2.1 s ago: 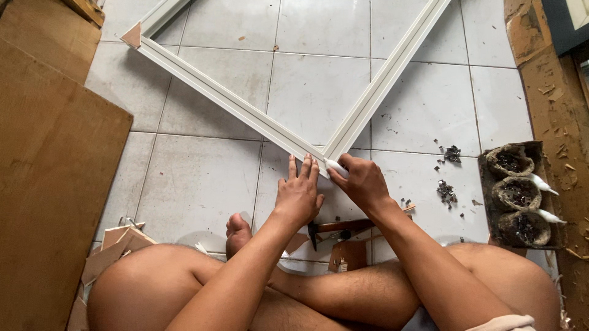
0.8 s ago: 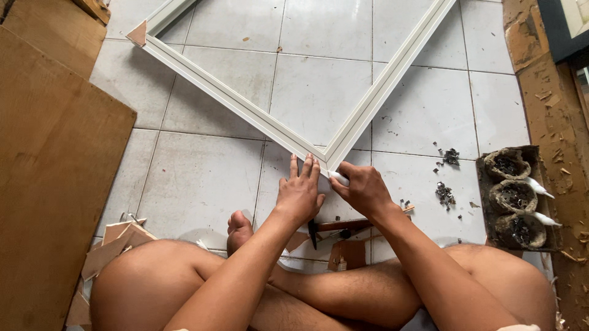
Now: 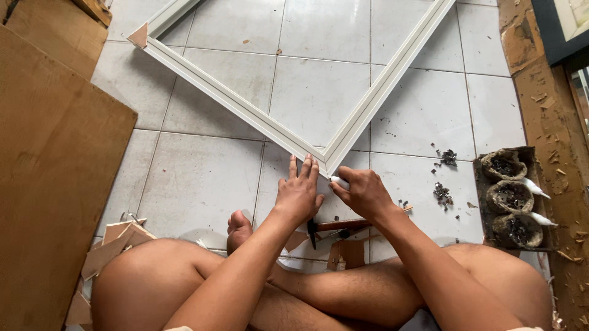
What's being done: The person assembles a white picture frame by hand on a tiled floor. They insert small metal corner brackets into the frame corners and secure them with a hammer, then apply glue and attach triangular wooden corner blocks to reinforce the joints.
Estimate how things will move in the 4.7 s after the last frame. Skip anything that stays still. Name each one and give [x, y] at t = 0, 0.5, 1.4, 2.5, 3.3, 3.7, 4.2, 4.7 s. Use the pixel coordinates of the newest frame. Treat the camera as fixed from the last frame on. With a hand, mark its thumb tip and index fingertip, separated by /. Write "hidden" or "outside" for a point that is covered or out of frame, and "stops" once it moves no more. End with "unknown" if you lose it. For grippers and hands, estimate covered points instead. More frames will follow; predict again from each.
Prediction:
small white glue bottle: [340, 182] [385, 152] [383, 158] stops
wooden-handled hammer: [342, 225] [342, 225] [342, 225] [342, 225] [342, 227] [351, 185] [346, 180] [341, 188]
left hand: [322, 198]/[315, 163] [320, 197]/[315, 164] [320, 198]/[314, 163] [316, 195]/[309, 158] [308, 185]/[306, 157] [304, 200]/[315, 167] [316, 207]/[318, 171] [308, 203]/[317, 171]
right hand: [330, 182]/[343, 184] [380, 156]/[386, 151] [429, 172]/[431, 169] [331, 171]/[329, 140] [334, 230]/[337, 220] [355, 196]/[353, 167] [348, 194]/[336, 165] [348, 204]/[336, 178]

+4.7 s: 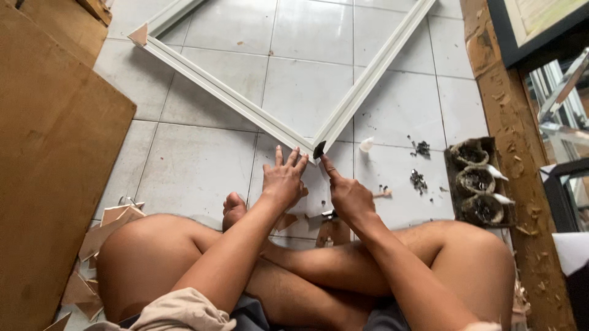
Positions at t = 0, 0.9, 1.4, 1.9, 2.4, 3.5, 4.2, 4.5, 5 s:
wooden-handled hammer: [329, 167] [328, 166] [349, 198] [358, 205] [358, 205] [358, 205] [358, 205] [358, 205] [342, 200]
small metal corner bracket: hidden hidden hidden hidden [417, 140] [318, 151] [317, 156] stops
left hand: [299, 184]/[307, 156] [302, 187]/[307, 156] [308, 176]/[318, 150] [327, 184]/[334, 166] [316, 170]/[323, 149] [306, 178]/[310, 145] stops
right hand: [335, 181]/[324, 158] [333, 180]/[321, 156] [363, 200]/[357, 197] [438, 149]/[436, 146] [417, 144]/[416, 140] [319, 157]/[318, 150] [319, 161]/[318, 152] [319, 162]/[318, 153] [334, 194]/[339, 186]

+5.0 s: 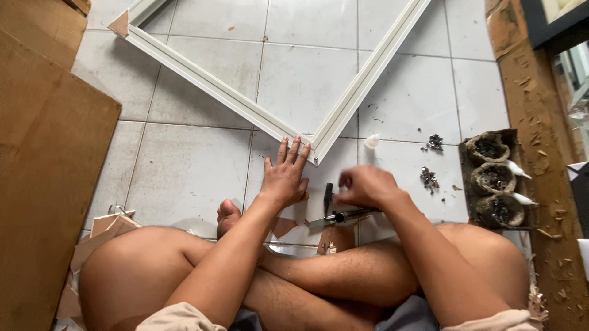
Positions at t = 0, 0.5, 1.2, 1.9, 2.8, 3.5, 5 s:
white picture frame: [344, 111] [344, 111] [344, 111] [344, 111] [344, 111] [344, 111] [352, 93]
wooden-handled hammer: [345, 200] [347, 159] [330, 168] [338, 158] [333, 159] [381, 203] [381, 203]
small wooden shim: hidden [303, 200] [303, 200] [303, 200] [303, 200] [316, 164] [309, 133]
left hand: [306, 181]/[309, 145] [298, 187]/[310, 160] [296, 190]/[308, 160] [295, 192]/[308, 162] [294, 190]/[309, 160] [328, 173]/[326, 162] [283, 134]/[270, 146]
right hand: [335, 199]/[342, 189] [345, 176]/[345, 149] [331, 180]/[322, 155] [336, 177]/[334, 147] [328, 175]/[325, 148] [321, 159]/[321, 154] [307, 132]/[306, 135]

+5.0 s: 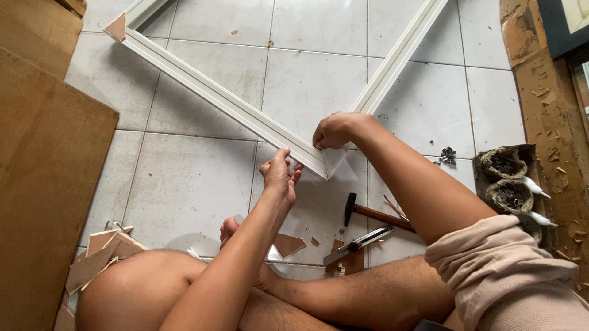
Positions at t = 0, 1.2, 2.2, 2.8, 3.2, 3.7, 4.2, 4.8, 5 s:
white picture frame: [365, 107] [364, 123] stops
small metal corner bracket: hidden hidden [346, 234] [344, 216] [346, 208] [349, 211] [344, 205] [345, 184] [354, 160]
left hand: [291, 148]/[277, 160] [329, 222]/[332, 180] [335, 230]/[345, 225] [342, 212]/[343, 200] [339, 205]/[342, 200] [342, 208]/[348, 205] [334, 199]/[338, 194] [322, 188]/[325, 179] [311, 211]/[331, 181]
right hand: [316, 146]/[315, 148] [404, 208]/[401, 204] [338, 224]/[337, 215] [340, 206]/[333, 204] [340, 199]/[331, 200] [343, 200]/[335, 203] [346, 199]/[341, 196] [342, 176]/[341, 169] [352, 157]/[352, 151]

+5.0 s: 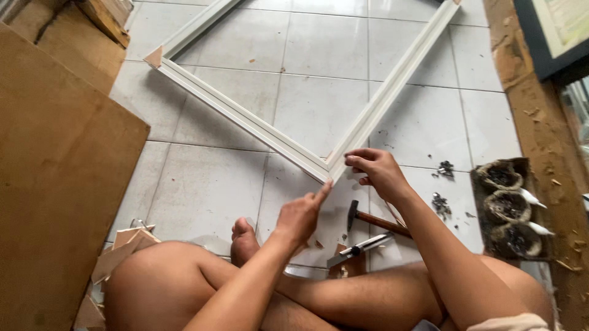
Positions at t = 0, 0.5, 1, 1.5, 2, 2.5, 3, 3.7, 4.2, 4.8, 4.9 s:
wooden-handled hammer: [382, 223] [382, 223] [382, 223] [373, 222] [348, 193] [349, 178] [342, 187] [336, 191] [345, 204] stops
small metal corner bracket: [346, 158] [328, 163] [327, 162] [325, 170] [325, 170] [325, 170] hidden hidden hidden hidden hidden
left hand: [311, 210]/[329, 183] [310, 214]/[331, 182] [309, 213]/[329, 181] [307, 217]/[328, 186] [303, 220]/[327, 187] [304, 219]/[327, 186] [309, 222]/[331, 188] [307, 220]/[328, 188] [301, 177]/[296, 166] [310, 178]/[309, 171] [312, 178]/[310, 169]
right hand: [347, 159]/[348, 155] [332, 165]/[327, 146] [331, 165]/[331, 138] [371, 223]/[375, 217] [352, 196]/[349, 166] [345, 184]/[341, 154] [340, 191]/[330, 162] [339, 188]/[334, 165] [344, 208]/[345, 199] [317, 185]/[316, 182] [314, 182]/[314, 178]

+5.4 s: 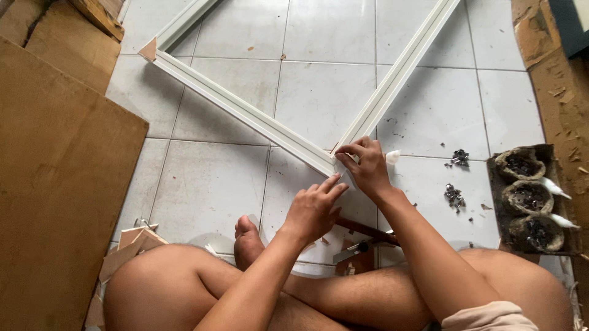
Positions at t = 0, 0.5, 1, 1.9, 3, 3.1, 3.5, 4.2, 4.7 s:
wooden-handled hammer: [366, 231] [366, 231] [366, 231] [325, 255] [349, 262] [342, 258] [329, 280] [341, 250] outside
left hand: [337, 209]/[345, 186] [335, 208]/[341, 185] [335, 208]/[341, 186] [299, 159]/[302, 178] [350, 236]/[323, 209] [351, 235]/[324, 207] [351, 237]/[321, 214] [353, 238]/[327, 214] [238, 267]/[235, 269]
right hand: [338, 154]/[340, 152] [334, 156]/[335, 154] [334, 157]/[335, 154] [338, 235]/[344, 219] [351, 185]/[347, 150] [347, 187]/[342, 168] [346, 194]/[337, 158] [348, 192]/[339, 162] [353, 231]/[353, 213]

